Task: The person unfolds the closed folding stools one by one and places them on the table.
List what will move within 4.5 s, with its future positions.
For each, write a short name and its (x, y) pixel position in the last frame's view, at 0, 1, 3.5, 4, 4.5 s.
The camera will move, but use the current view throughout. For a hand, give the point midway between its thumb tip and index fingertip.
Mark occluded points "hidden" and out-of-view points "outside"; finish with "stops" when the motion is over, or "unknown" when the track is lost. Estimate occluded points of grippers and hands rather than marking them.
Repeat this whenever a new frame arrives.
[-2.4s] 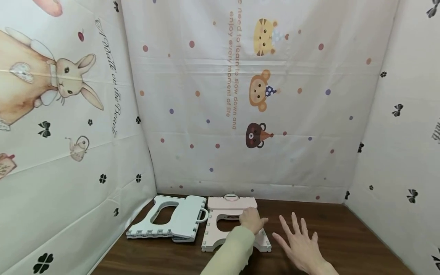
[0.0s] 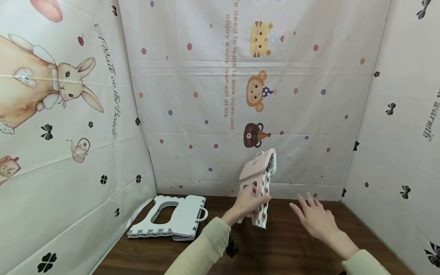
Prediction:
pink and white folding stool: (257, 187) (297, 200) (314, 211) stops
left hand: (267, 198) (308, 227) (320, 243) (315, 242) (307, 238)
right hand: (297, 202) (327, 162) unknown

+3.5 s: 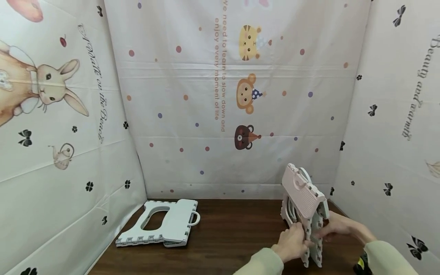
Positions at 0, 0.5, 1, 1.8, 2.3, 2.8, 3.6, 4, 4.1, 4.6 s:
left hand: (311, 242) (306, 241) (298, 238) (298, 238) (295, 234) (303, 189) (307, 194) (251, 195) (225, 199) (162, 236)

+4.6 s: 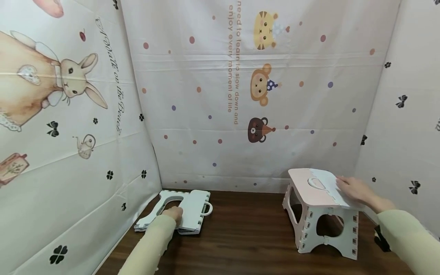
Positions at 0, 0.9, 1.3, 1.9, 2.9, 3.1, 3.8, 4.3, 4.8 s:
pale blue folding stool: (178, 212) (178, 209) (184, 200) (196, 191) (231, 191) (240, 191) (254, 200) stops
left hand: (177, 225) (173, 227) (178, 220) (191, 213) (231, 208) (241, 209) (259, 214) (259, 217) (258, 219)
right hand: (341, 180) (342, 181) (338, 179) (333, 173) (288, 157) (276, 154) (254, 159) (253, 159) (268, 181)

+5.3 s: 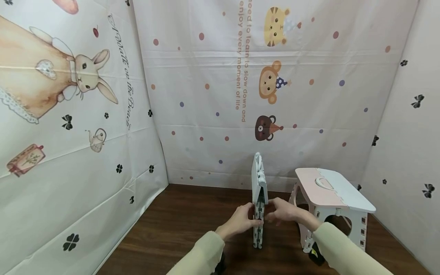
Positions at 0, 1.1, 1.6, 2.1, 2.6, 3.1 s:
left hand: (264, 218) (252, 215) (245, 213) (243, 170) unknown
right hand: (265, 215) (276, 217) (278, 214) unknown

